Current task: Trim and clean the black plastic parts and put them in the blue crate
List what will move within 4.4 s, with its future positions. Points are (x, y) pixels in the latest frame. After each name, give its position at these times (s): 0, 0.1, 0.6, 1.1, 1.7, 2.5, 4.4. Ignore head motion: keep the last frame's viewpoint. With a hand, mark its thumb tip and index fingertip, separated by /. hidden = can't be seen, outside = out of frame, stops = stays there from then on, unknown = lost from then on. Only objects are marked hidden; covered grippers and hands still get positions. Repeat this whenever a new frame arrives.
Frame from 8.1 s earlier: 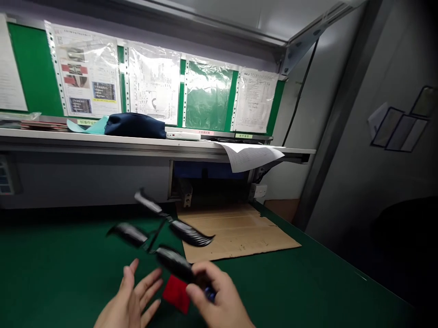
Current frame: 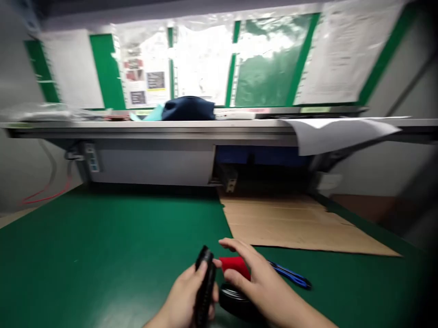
blue utility knife: (290, 275) (290, 275) (263, 255) (262, 268) (273, 272) (267, 276) (291, 264)
curved black plastic part: (204, 284) (209, 286) (222, 300) (231, 313) (233, 323) (235, 322) (228, 308)
curved black plastic part: (210, 290) (215, 289) hidden hidden hidden hidden (239, 322)
left hand: (207, 257)/(220, 264) (212, 258)/(218, 262) (224, 278)/(232, 290) (238, 295)/(240, 320) (237, 307)/outside (237, 305)/(240, 325) (230, 286)/(225, 298)
right hand: (227, 267)/(224, 248) (251, 257)/(249, 252) (262, 255)/(260, 259) (253, 306)/(236, 282) (244, 299)/(252, 303) (271, 278)/(270, 303) (284, 263)/(271, 269)

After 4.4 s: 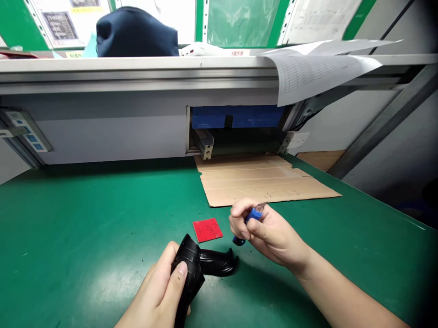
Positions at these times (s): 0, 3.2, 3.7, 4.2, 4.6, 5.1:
blue utility knife: (249, 221) hidden outside (208, 227) (213, 231) (222, 234)
curved black plastic part: hidden hidden (191, 262) (157, 244) (158, 247) (158, 254)

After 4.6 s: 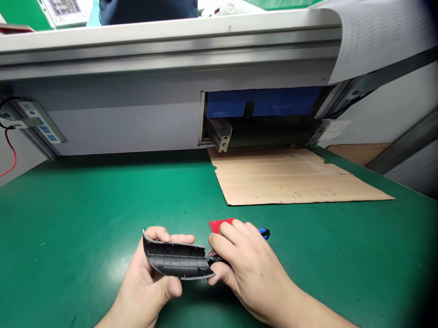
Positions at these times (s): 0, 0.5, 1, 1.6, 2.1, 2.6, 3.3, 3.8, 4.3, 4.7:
blue utility knife: (243, 242) (255, 248) (238, 264) (238, 267) (248, 255) (228, 282) (256, 251) (263, 257) (246, 265) (228, 272)
curved black plastic part: (216, 259) (216, 259) (216, 259) (212, 269) (193, 242) (187, 246) (179, 249) (178, 260) (180, 262) (182, 262)
curved black plastic part: (177, 258) (176, 266) (180, 268) (175, 248) (179, 267) (164, 250) (147, 257) (142, 260) (143, 262) (144, 264)
left hand: (181, 280)/(166, 240) (185, 281)/(165, 248) (186, 283)/(167, 252) (191, 252)/(191, 249) (195, 263)/(203, 257) (189, 259)/(185, 233) (164, 263)/(169, 234) (166, 275)/(169, 244) (162, 276)/(164, 244) (163, 277)/(163, 243)
right hand: (217, 269)/(220, 259) (224, 262)/(224, 265) (235, 276)/(241, 277) (244, 270)/(237, 279) (223, 262)/(222, 242) (213, 283)/(209, 288) (231, 288)/(215, 255) (236, 279)/(231, 277) (242, 289)/(241, 281) outside/(214, 279)

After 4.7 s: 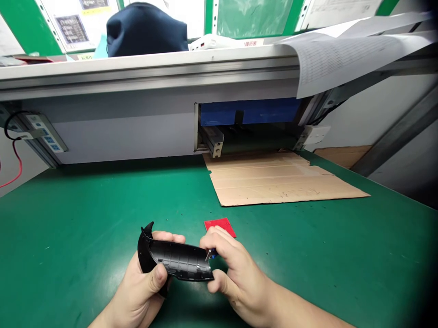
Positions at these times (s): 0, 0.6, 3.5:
blue utility knife: (213, 252) (230, 251) hidden
right hand: (214, 285)/(204, 263) (231, 271)/(222, 267) unknown

